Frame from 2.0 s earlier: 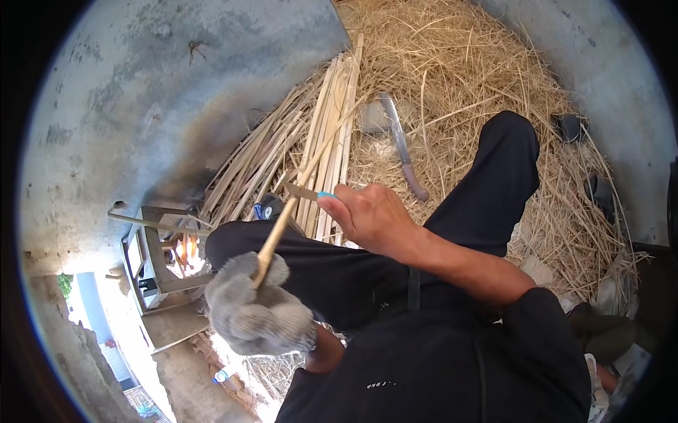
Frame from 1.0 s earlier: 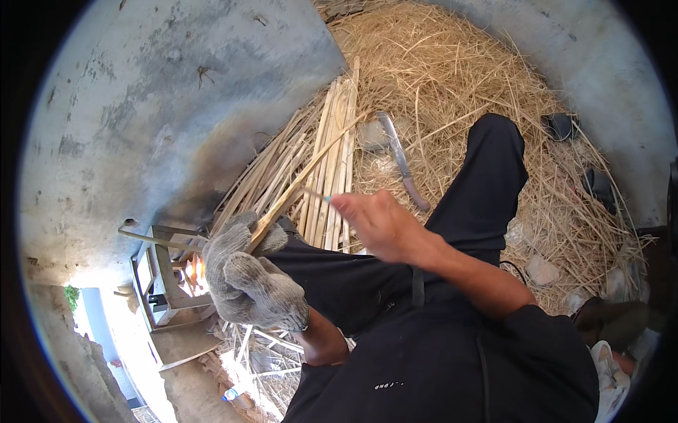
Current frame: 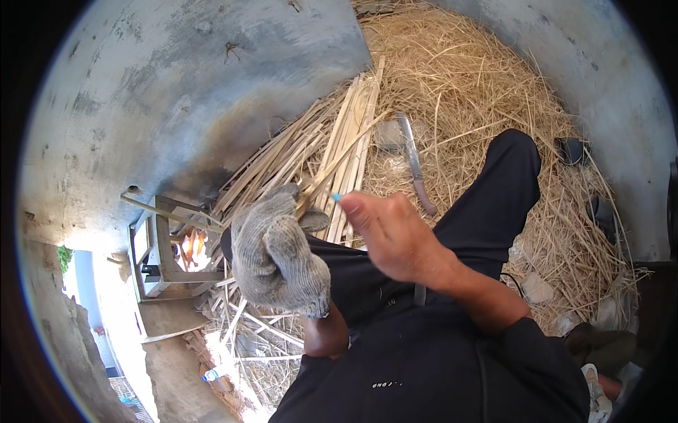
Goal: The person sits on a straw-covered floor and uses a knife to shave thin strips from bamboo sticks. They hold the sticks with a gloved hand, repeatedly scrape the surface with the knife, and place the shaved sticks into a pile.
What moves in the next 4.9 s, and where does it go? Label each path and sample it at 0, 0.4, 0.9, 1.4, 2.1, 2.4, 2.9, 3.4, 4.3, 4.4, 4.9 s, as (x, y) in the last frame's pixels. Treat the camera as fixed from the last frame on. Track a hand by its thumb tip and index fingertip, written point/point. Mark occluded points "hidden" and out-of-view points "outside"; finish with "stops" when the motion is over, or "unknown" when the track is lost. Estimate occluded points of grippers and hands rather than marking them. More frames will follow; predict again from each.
thin bamboo strip: (332, 168) (328, 156) (341, 153) (359, 142) (353, 159) (373, 145) (348, 164) (356, 157) (341, 151) (352, 146) (338, 144)
small blue-handled knife: (336, 197) (388, 169) (360, 159) (343, 182) (354, 177) (427, 150) (397, 159) (343, 191) (332, 177) (374, 158) (326, 174)
left hand: (271, 220)/(278, 195) (257, 223)/(267, 197) (273, 249)/(275, 203) (289, 245)/(288, 204) (303, 251)/(288, 230) (310, 268)/(315, 221) (294, 245)/(278, 230) (283, 259)/(285, 216) (260, 209)/(275, 188) (279, 226)/(294, 194) (241, 219)/(258, 193)
right hand: (342, 203)/(351, 222) (379, 168)/(388, 185) (361, 167)/(380, 188) (347, 190)/(365, 206) (359, 180)/(376, 195) (422, 140)/(424, 153) (394, 164)/(407, 177) (344, 197)/(364, 210) (339, 186)/(356, 203) (376, 169)/(389, 185) (337, 175)/(356, 195)

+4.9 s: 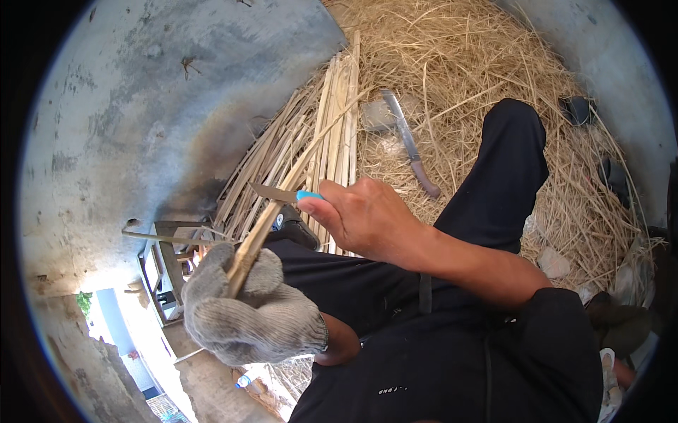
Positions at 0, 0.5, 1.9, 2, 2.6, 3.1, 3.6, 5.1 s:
thin bamboo strip: (288, 182) (312, 174) (299, 171) (298, 174) (299, 166) (290, 171) (295, 189) (297, 168)
small blue-handled knife: (299, 197) (309, 196) (402, 139) (360, 155) (392, 132) (328, 159) (329, 160) (312, 169)
left hand: (196, 312)/(214, 262) (205, 305)/(224, 257) (203, 314)/(224, 267) (187, 317)/(214, 261) (183, 329)/(202, 267) (176, 300)/(186, 261) (194, 308)/(218, 270) (212, 308)/(223, 272)
right hand: (309, 199)/(339, 211) (321, 200)/(339, 222) (404, 153)/(411, 168) (366, 157)/(384, 184) (395, 133)/(405, 161) (332, 165)/(354, 174) (339, 159)/(358, 190) (323, 166)/(341, 193)

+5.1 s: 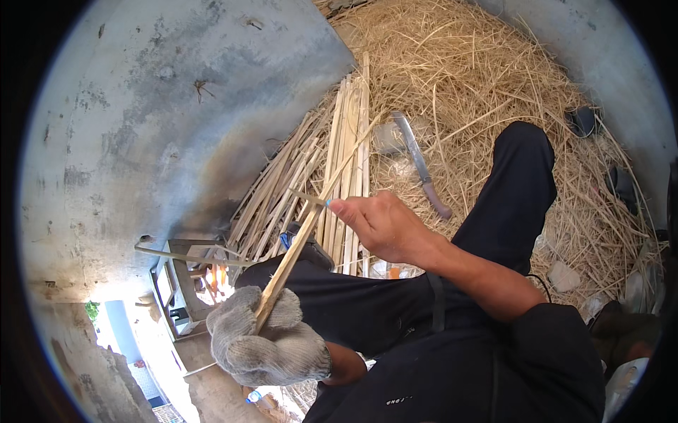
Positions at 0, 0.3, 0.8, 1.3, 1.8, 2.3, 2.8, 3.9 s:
thin bamboo strip: (317, 208) (323, 204) (318, 203) (326, 201) (360, 209) (384, 227) (379, 229) (359, 230)
small blue-handled knife: (327, 202) (367, 162) (395, 170) (344, 183) (391, 184) (436, 198) (390, 200) (374, 211)
left hand: (242, 339)/(248, 304) (242, 368)/(249, 303) (205, 357)/(228, 298) (235, 375)/(253, 300) (314, 396)/(324, 354) (352, 394)/(353, 372) (359, 382)/(358, 371) (331, 330)/(334, 331)
right hand: (339, 200)/(355, 224) (372, 164)/(387, 190) (392, 171)/(410, 195) (350, 187)/(371, 209) (401, 183)/(398, 211) (429, 208)/(427, 208) (401, 202)/(407, 200) (376, 221)/(384, 225)

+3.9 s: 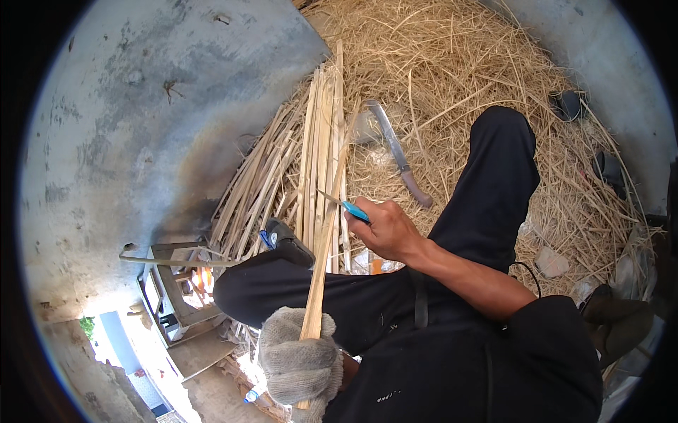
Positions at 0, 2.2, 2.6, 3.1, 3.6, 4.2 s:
thin bamboo strip: (326, 233) (287, 228) (263, 260) (259, 260) (270, 254) (280, 224)
small blue-handled knife: (347, 206) (302, 220) (353, 164) (291, 206) (279, 216) (291, 212)
left hand: (303, 341)/(308, 340) (216, 381)/(234, 316) (206, 382)/(211, 316) (202, 357)/(201, 298) (202, 348)/(213, 320) (202, 333)/(189, 316)
right hand: (350, 217)/(360, 220) (311, 232)/(325, 230) (348, 173)/(359, 181) (309, 211)/(321, 213) (300, 234)/(316, 238) (310, 224)/(327, 223)

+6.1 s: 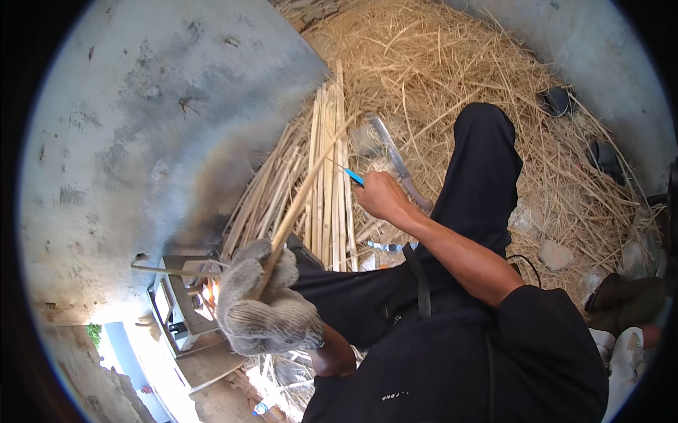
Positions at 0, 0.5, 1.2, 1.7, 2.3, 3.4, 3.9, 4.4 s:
thin bamboo strip: (302, 195) (298, 193) (301, 204) (303, 197) (303, 196) (262, 207) (260, 191) (261, 163)
small blue-handled knife: (349, 172) (333, 188) (316, 204) (329, 195) (321, 185) (362, 167) (295, 164) (317, 153)
left hand: (227, 311)/(240, 261) (212, 321)/(255, 287) (236, 291)/(253, 271) (215, 315)/(246, 291) (234, 310)/(256, 281) (179, 261)/(201, 255) (167, 232)/(208, 194) (152, 209)/(181, 181)
right hand: (360, 187)/(370, 192) (337, 208)/(346, 205) (328, 218)/(331, 210) (338, 206)/(344, 204) (331, 198)/(341, 195) (368, 181)/(366, 178) (305, 177)/(319, 181) (322, 166)/(333, 176)

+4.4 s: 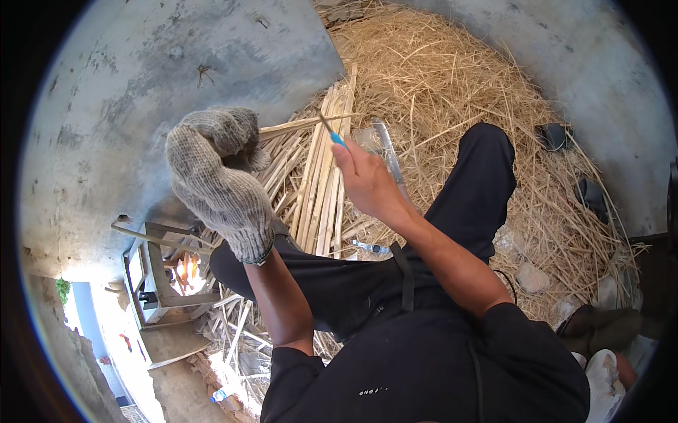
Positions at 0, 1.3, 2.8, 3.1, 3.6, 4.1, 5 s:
thin bamboo strip: (295, 125) (302, 134) (299, 139) (281, 134) (289, 138) (293, 132) (308, 148)
small blue-handled knife: (334, 136) (299, 144) (311, 139) (313, 142) (303, 144) (320, 138) (317, 160)
left hand: (175, 141)/(208, 125) (201, 147)/(228, 167) (193, 195)/(196, 179) (171, 157)/(195, 154) (177, 165)/(217, 157) (181, 163)/(214, 154) (184, 192)/(215, 192)
right hand: (337, 148)/(343, 162) (308, 159)/(321, 164) (312, 155)/(322, 165) (323, 162)/(329, 161) (309, 161)/(318, 176) (318, 155)/(334, 160) (324, 172)/(335, 182)

